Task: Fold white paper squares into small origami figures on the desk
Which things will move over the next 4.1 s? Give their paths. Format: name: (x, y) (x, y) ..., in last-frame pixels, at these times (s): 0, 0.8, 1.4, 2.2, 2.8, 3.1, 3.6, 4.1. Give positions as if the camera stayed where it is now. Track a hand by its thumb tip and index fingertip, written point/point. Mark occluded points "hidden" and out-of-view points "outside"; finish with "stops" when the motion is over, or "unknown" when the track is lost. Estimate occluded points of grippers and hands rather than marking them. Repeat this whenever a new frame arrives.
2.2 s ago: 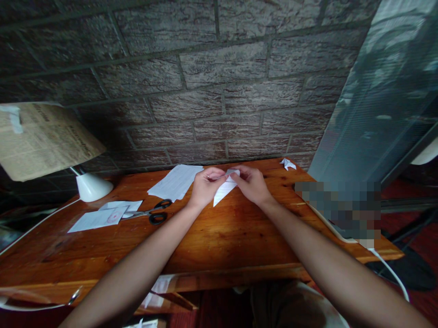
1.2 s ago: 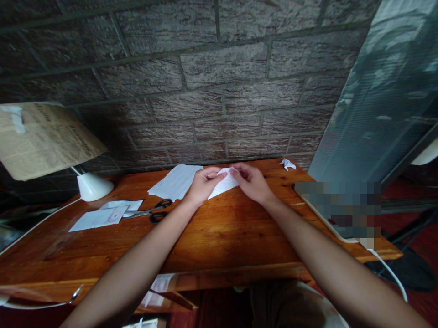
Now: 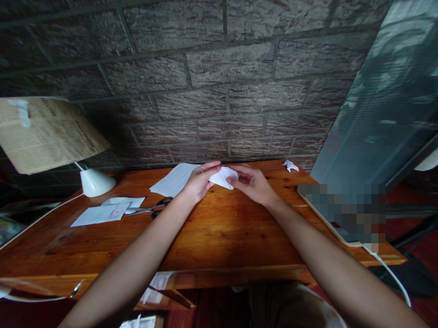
folded white origami paper: (223, 178) (227, 173) (232, 163) (218, 165) (225, 165) (224, 166) (219, 166) (233, 173)
left hand: (222, 167)/(221, 161) (225, 168)/(222, 162) (233, 175)/(230, 164) (231, 171)/(229, 171) (233, 175)/(231, 175) (234, 175)/(232, 174) (229, 168)/(227, 168) (238, 178)/(238, 173)
right hand: (228, 180)/(225, 168) (233, 177)/(229, 169) (239, 167)/(239, 166) (238, 166)/(233, 167) (239, 168)/(236, 167) (236, 169)/(235, 171) (236, 168)/(233, 171) (240, 166)/(241, 170)

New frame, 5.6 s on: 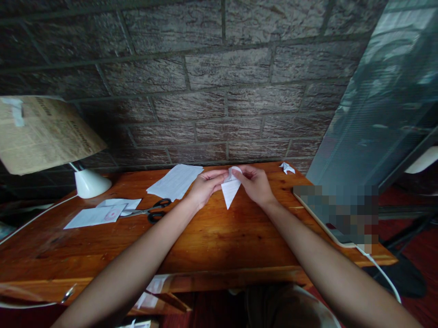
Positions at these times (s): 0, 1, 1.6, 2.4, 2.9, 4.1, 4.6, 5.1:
right hand: (233, 171)/(230, 173) (230, 176)/(227, 174) (229, 174)/(225, 172) (228, 180)/(227, 170) (228, 181)/(228, 171) (227, 181)/(235, 172) (231, 175)/(230, 171) (231, 177)/(226, 170)

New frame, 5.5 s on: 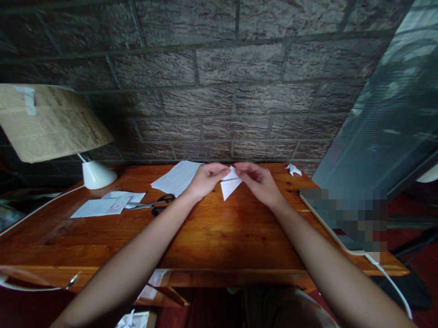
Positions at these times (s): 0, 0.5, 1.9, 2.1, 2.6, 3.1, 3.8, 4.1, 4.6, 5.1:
right hand: (236, 172)/(233, 167) (237, 172)/(234, 169) (239, 168)/(237, 175) (240, 170)/(235, 172) (236, 175)/(233, 173) (236, 174)/(234, 175) (235, 175)/(233, 172) (234, 176)/(233, 173) (234, 176)/(232, 171) (235, 173)/(234, 168)

